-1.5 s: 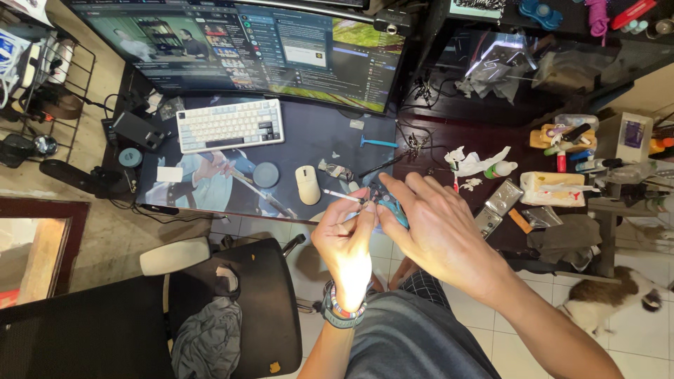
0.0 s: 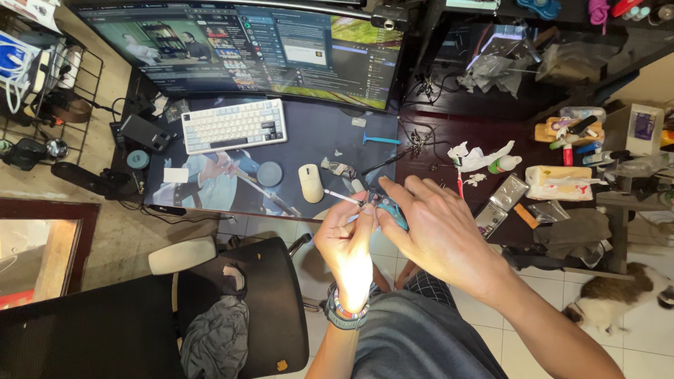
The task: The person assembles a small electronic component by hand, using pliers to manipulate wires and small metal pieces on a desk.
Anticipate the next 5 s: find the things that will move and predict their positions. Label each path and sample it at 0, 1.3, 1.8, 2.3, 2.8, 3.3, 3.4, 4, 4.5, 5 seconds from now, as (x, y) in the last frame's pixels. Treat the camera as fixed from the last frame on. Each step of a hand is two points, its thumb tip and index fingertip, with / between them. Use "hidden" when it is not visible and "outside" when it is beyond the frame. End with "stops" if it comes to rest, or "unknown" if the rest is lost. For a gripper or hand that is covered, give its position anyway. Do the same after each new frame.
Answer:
teal-handled cutting pliers: (392, 211) (442, 213) (436, 212) (445, 210) (449, 212) (452, 222) (453, 220) (447, 224) (444, 221) (451, 220)
small metal component with white rod: (356, 201) (376, 224) (379, 223) (401, 224) (398, 219) (402, 213) (405, 214) (417, 215) (414, 213) (409, 207)
left hand: (370, 207)/(365, 197) (384, 228)/(380, 217) (388, 230)/(384, 214) (391, 229)/(384, 204) (387, 225)/(384, 213) (390, 218)/(393, 201) (391, 218)/(394, 200) (402, 223)/(404, 210) (401, 220)/(402, 206) (396, 215)/(396, 201)
right hand: (382, 218)/(389, 182) (407, 231)/(400, 206) (401, 228)/(401, 214) (409, 220)/(409, 207) (412, 223)/(410, 202) (426, 220)/(431, 215) (425, 224)/(432, 218) (419, 218)/(430, 226) (420, 218)/(426, 223) (428, 213)/(424, 218)

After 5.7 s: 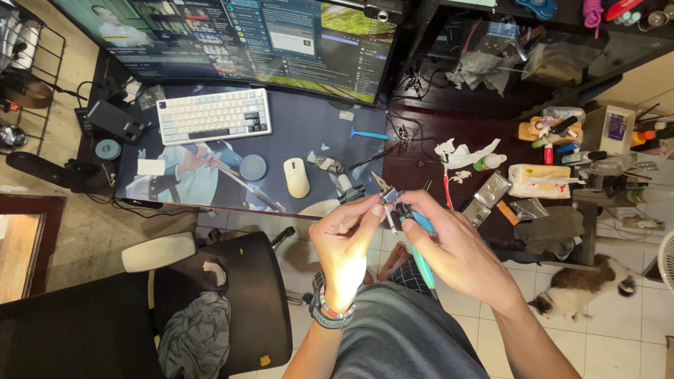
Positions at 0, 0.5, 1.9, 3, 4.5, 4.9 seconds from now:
teal-handled cutting pliers: (417, 230) (413, 230) (415, 238) (447, 219) (425, 238) (421, 240)
small metal component with white rod: (389, 202) (387, 206) (380, 215) (397, 216) (390, 208) (393, 218)
left hand: (377, 209)/(377, 195) (376, 216)/(376, 203) (369, 219)/(371, 209) (387, 222)/(394, 215) (392, 215)/(380, 202) (388, 220)/(384, 211)
right hand: (405, 224)/(401, 209) (400, 220)/(394, 207) (397, 236)/(391, 194) (418, 216)/(417, 205) (423, 219)/(419, 207) (408, 234)/(405, 200)

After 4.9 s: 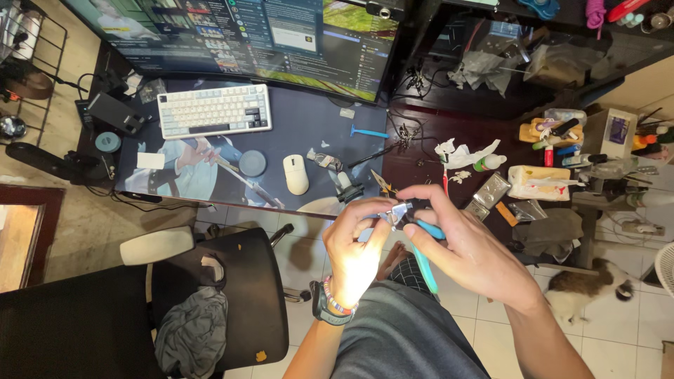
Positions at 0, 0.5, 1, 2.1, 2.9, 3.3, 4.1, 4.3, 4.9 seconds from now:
teal-handled cutting pliers: (422, 236) (421, 236) (420, 235) (424, 195) (372, 186) (380, 186) stops
small metal component with white rod: (395, 214) (397, 219) (395, 211) (374, 189) (351, 209) (399, 222) (445, 211) (446, 208) (451, 213)
left hand: (390, 215)/(385, 206) (386, 218)/(384, 209) (387, 212)/(384, 203) (371, 204)/(369, 190) (349, 207)/(353, 207) (392, 222)/(396, 221) (411, 207)/(408, 202) (410, 196)/(407, 194) (405, 200)/(401, 190)
right hand: (409, 230)/(408, 196) (406, 233)/(400, 202) (406, 232)/(402, 203) (438, 190)/(429, 173) (386, 185)/(386, 180) (402, 230)/(399, 220) (444, 213)/(442, 210) (444, 211)/(442, 207) (448, 217)/(447, 210)

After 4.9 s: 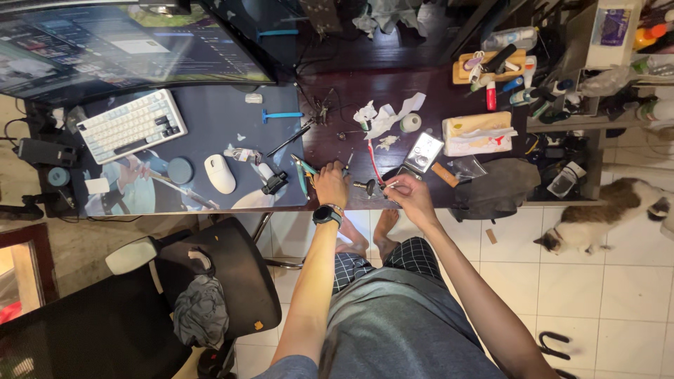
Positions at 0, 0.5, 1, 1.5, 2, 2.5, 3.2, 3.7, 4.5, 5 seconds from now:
small black frame with wire loop: (347, 168) (346, 170) (368, 173) (373, 177) (378, 181) (383, 184) (386, 184) (386, 188) (388, 203) (395, 211)
left hand: (349, 178)/(341, 168) (348, 182)/(341, 170) (369, 187)/(363, 166) (371, 188)/(372, 168) (379, 189)/(379, 170) (385, 196)/(380, 175) (388, 198)/(385, 175) (389, 200)/(384, 175) (371, 199)/(379, 189) (380, 211)/(384, 192)
right hand: (387, 192)/(386, 184) (382, 190)/(381, 182) (387, 179)/(386, 167) (392, 183)/(389, 170) (394, 185)/(389, 173) (397, 190)/(396, 176) (401, 189)/(394, 171) (403, 191)/(396, 174) (402, 196)/(415, 167) (408, 205)/(408, 189)

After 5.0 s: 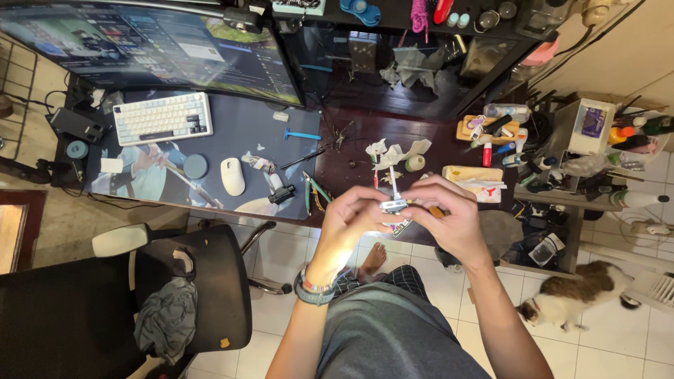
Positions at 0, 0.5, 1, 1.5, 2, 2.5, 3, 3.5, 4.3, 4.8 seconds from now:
small metal component with white rod: (395, 195) (403, 210) (412, 216) (433, 216) (426, 206) (426, 208) (408, 215) (407, 220) (399, 217) (402, 217)
small black frame with wire loop: (394, 206) (400, 226) (412, 230) (435, 237) (437, 220) (429, 225) (406, 224) (406, 238) (391, 230) (394, 229)
left hand: (380, 210)/(386, 197) (390, 237)/(386, 215) (403, 241)/(400, 221) (429, 248)/(425, 226) (424, 238)/(422, 220) (433, 239)/(417, 211) (417, 236)/(396, 212) (408, 246)/(395, 226) (391, 236)/(376, 215) (393, 233)/(379, 217)
right hand: (404, 211)/(406, 197) (413, 230)/(420, 212) (419, 231)/(426, 216) (439, 228)/(432, 223) (432, 222)/(443, 203) (443, 230)/(439, 210) (422, 224)/(423, 218) (421, 231)/(420, 225) (408, 226)/(407, 216) (411, 226)/(410, 216)

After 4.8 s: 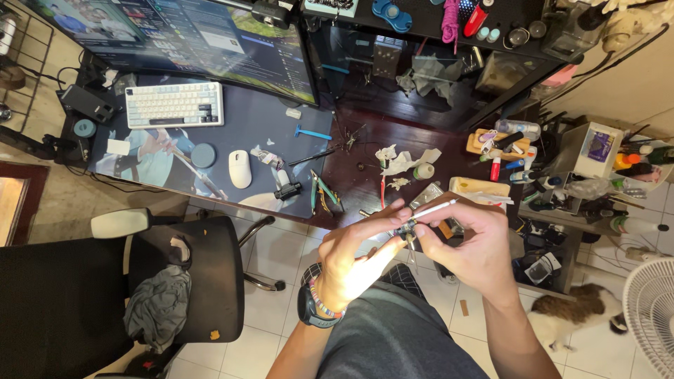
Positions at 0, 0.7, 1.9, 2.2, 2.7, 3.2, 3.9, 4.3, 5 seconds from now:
small metal component with white rod: (413, 220) (412, 217) (398, 212) (393, 205) (385, 202) (364, 203) (355, 210) (353, 206) (354, 199)
small black frame with wire loop: (404, 232) (401, 226) (387, 205) (380, 198) (377, 197) (360, 201) (357, 207) (355, 203) (348, 201)
black block with metal shaft: (371, 214) (371, 214) (371, 214) (371, 214) (371, 214) (371, 214) (377, 226) (378, 213) (359, 192)
left hand: (403, 235)/(393, 218) (402, 233)/(396, 210) (389, 217)/(387, 185) (382, 205)/(381, 181) (374, 204)/(373, 193) (358, 206)/(358, 202) (353, 215)/(354, 214) (350, 209)/(352, 208) (356, 201)/(356, 197)
right hand: (420, 230)/(420, 220) (412, 231)/(414, 215) (404, 215)/(402, 198) (400, 212)/(392, 194) (393, 200)/(388, 200) (370, 202)/(372, 203) (379, 236)/(383, 222) (377, 223)/(383, 203) (360, 210)/(369, 183)

